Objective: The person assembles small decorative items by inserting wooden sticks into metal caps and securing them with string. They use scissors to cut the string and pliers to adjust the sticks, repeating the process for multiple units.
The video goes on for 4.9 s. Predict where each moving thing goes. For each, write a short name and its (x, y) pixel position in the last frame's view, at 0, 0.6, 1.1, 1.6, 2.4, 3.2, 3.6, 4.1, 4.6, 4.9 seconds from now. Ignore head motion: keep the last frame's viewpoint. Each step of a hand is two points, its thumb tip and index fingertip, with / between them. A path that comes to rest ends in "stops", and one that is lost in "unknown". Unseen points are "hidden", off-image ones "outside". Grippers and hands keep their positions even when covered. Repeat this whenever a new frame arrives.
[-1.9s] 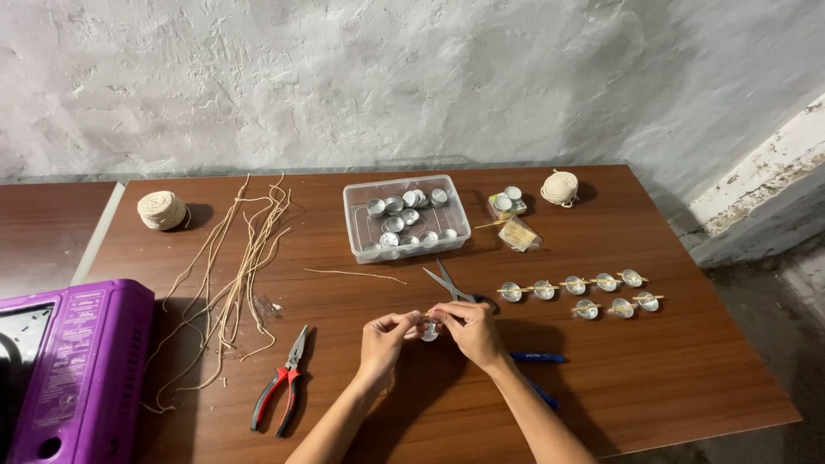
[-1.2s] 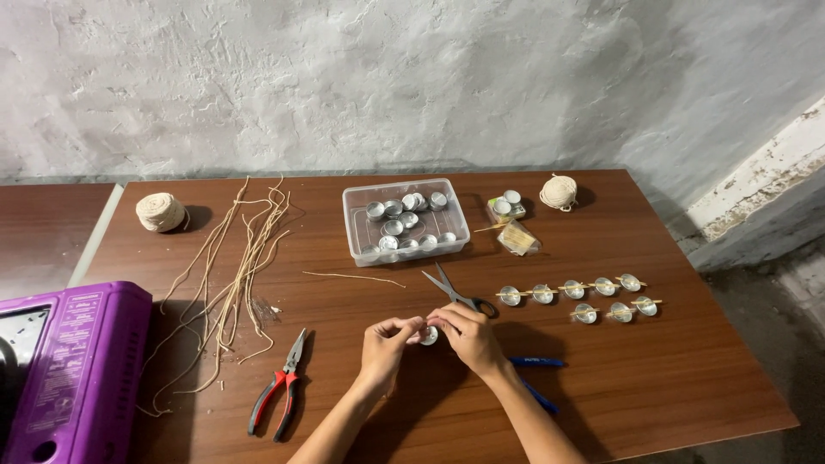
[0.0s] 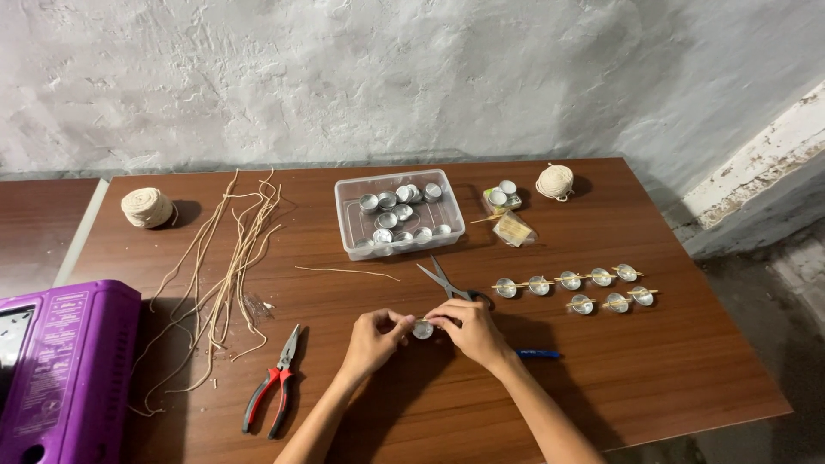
right hand: (429, 318)/(426, 318) (430, 320)/(427, 315) (426, 324)/(424, 313) (428, 324)/(425, 316) (430, 323)/(426, 316) (435, 325)/(432, 322) (435, 325)/(433, 323) (437, 324)/(434, 321) (438, 327)/(435, 323) (431, 344)/(433, 310)

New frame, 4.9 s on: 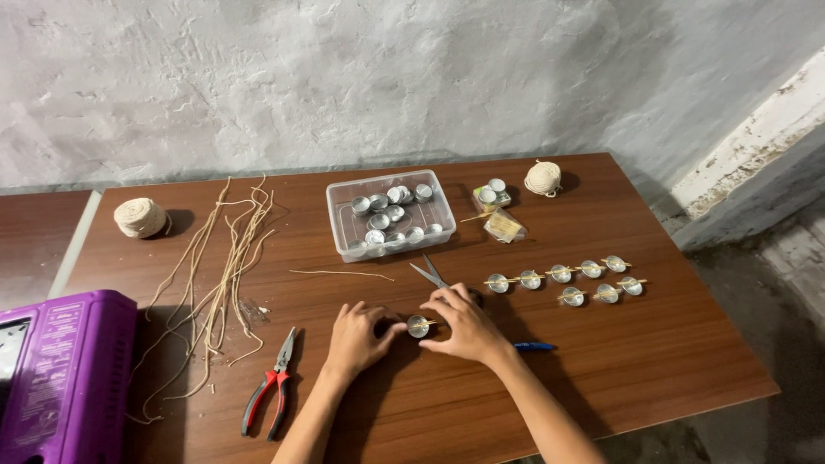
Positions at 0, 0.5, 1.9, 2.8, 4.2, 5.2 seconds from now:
small metal tealight cup: (418, 326) (424, 328) (554, 295) (563, 307) stops
single length of wick string: (342, 272) (342, 272) (342, 272) (342, 272) (342, 272) (382, 294)
wooden stick holder with wick: (419, 324) (423, 325) (554, 291) (563, 306) stops
left hand: (404, 326)/(395, 320) (397, 312)/(383, 314) (389, 315)/(378, 316) (383, 311)/(362, 320) (364, 296)/(369, 288) (409, 275)/(408, 275)
right hand: (424, 344)/(424, 310) (426, 342)/(427, 315) (545, 314)/(545, 293) (520, 278)/(521, 263) (426, 362)/(407, 316) (450, 326)/(443, 309)

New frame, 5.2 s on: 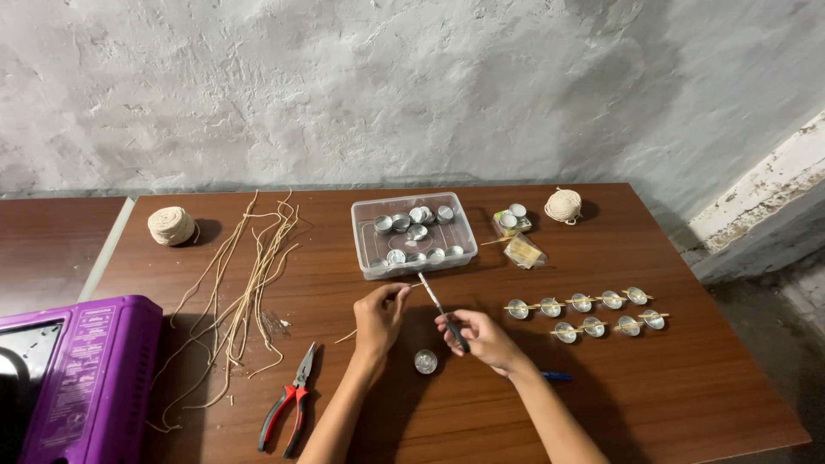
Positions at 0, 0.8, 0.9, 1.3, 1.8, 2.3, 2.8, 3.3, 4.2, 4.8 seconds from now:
black-handled scissors: (443, 314) (437, 324) (439, 324) (451, 318) (472, 313) (471, 315) (461, 302) stops
single length of wick string: (382, 305) (386, 317) (387, 317) (359, 280) (365, 275) stops
short thin wire: (397, 390) (397, 390) (397, 390) (397, 390) (397, 390) (391, 383) (386, 376) (380, 370) (396, 354) (426, 308)
left hand: (409, 289)/(408, 289) (418, 300)/(417, 299) (418, 300)/(419, 300) (405, 293)/(401, 287) (389, 314)/(385, 306) (387, 321)/(382, 317) (394, 382)/(388, 380) (374, 379)/(371, 379) (393, 355)/(390, 345) (422, 309)/(416, 294)
right hand: (445, 341)/(439, 324) (428, 343)/(426, 333) (430, 342)/(428, 333) (438, 339)/(443, 345) (468, 347)/(487, 321) (480, 328)/(482, 331) (430, 356)/(432, 346) (402, 370)/(403, 355) (400, 361)/(400, 360) (436, 316)/(431, 306)

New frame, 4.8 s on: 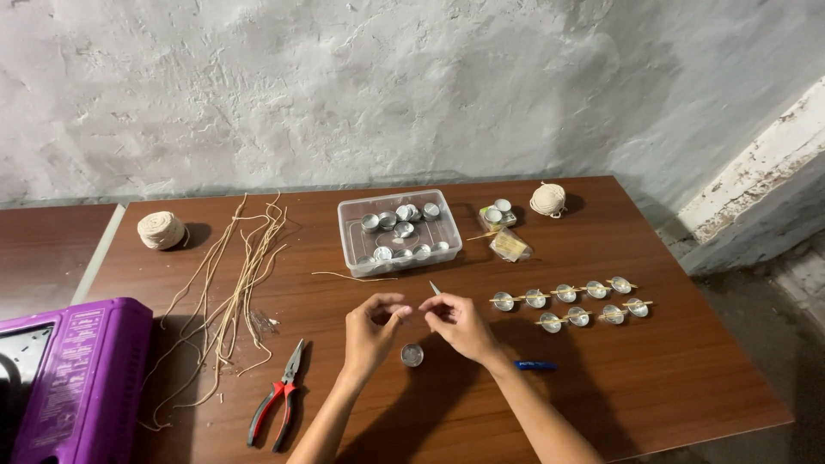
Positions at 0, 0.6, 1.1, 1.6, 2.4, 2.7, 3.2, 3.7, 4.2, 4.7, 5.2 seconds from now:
blue-handled wire cutters: (530, 369) (530, 369) (530, 369) (530, 369) (524, 373) (516, 363) (446, 350) (443, 341) (452, 346) (469, 379) (524, 377)
short thin wire: (415, 309) (414, 312) (416, 317) (416, 313) (421, 315) (420, 317) (424, 322) (423, 323) (425, 328) (386, 316) hidden
left hand: (410, 310)/(404, 296) (411, 317)/(412, 308) (414, 322)/(413, 312) (409, 323)/(412, 312) (417, 322)/(420, 315) (418, 324)/(420, 316) (422, 330)/(425, 322) (419, 330)/(423, 322) (418, 334)/(423, 327) (382, 321)/(387, 320) (370, 327)/(365, 323)
right hand: (425, 318)/(420, 308) (420, 326)/(416, 310) (419, 319)/(417, 317) (440, 309)/(435, 302) (524, 393)/(538, 360) (523, 379)/(513, 375) (450, 354)/(442, 363) (447, 352)/(444, 361) (458, 350)/(446, 361) (467, 396)/(470, 372) (518, 393)/(529, 363)

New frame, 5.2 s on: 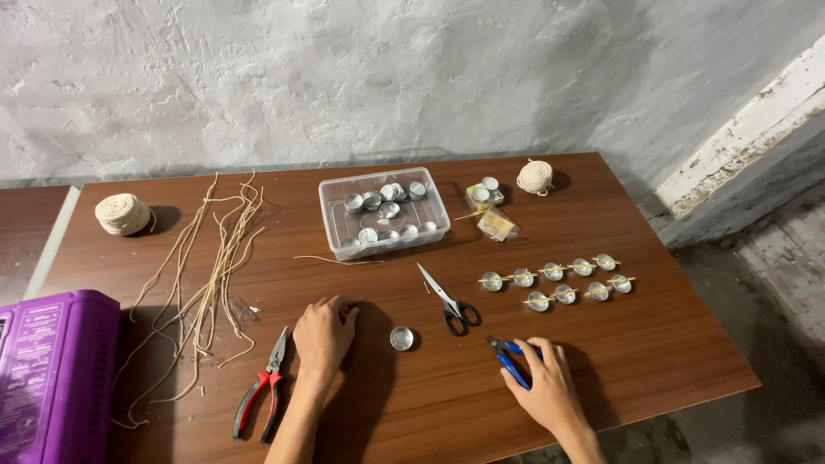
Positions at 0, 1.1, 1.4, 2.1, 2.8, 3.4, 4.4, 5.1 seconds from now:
clear packet of toothpicks: (496, 224) (496, 224) (496, 224) (494, 227) (488, 230) (480, 230) stops
left hand: (353, 312)/(348, 308) (398, 319)/(401, 308) (404, 320)/(406, 320) (380, 303)/(383, 302) stops
right hand: (504, 373)/(515, 343) (438, 347)/(440, 347) (423, 342)/(428, 345) (479, 229)/(498, 213) (495, 226)/(499, 212) (491, 242)/(492, 237) (488, 247)/(486, 240) (480, 250)/(494, 250)

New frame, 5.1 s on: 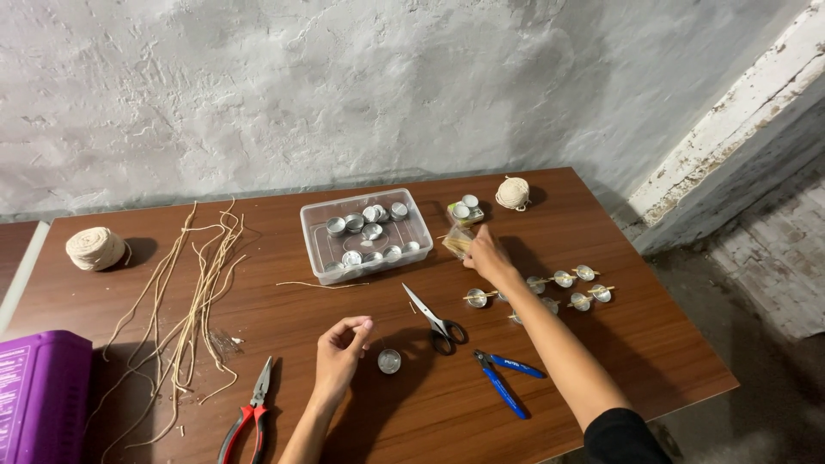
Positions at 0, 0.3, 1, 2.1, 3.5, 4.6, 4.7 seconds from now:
thin wooden toothpicks: hidden hidden (448, 268) (388, 336) stops
left hand: (369, 323)/(373, 323) (368, 322)/(373, 320) (371, 326)/(375, 320) (378, 329)/(379, 332) (393, 334)/(391, 327) (392, 335)/(391, 335) (391, 334)/(387, 336)
right hand: (463, 265)/(477, 264) (477, 262)/(479, 256) (460, 279)/(458, 279) (389, 344)/(397, 346) (401, 335)/(391, 326) (399, 333)/(392, 335) (398, 336)/(388, 336)

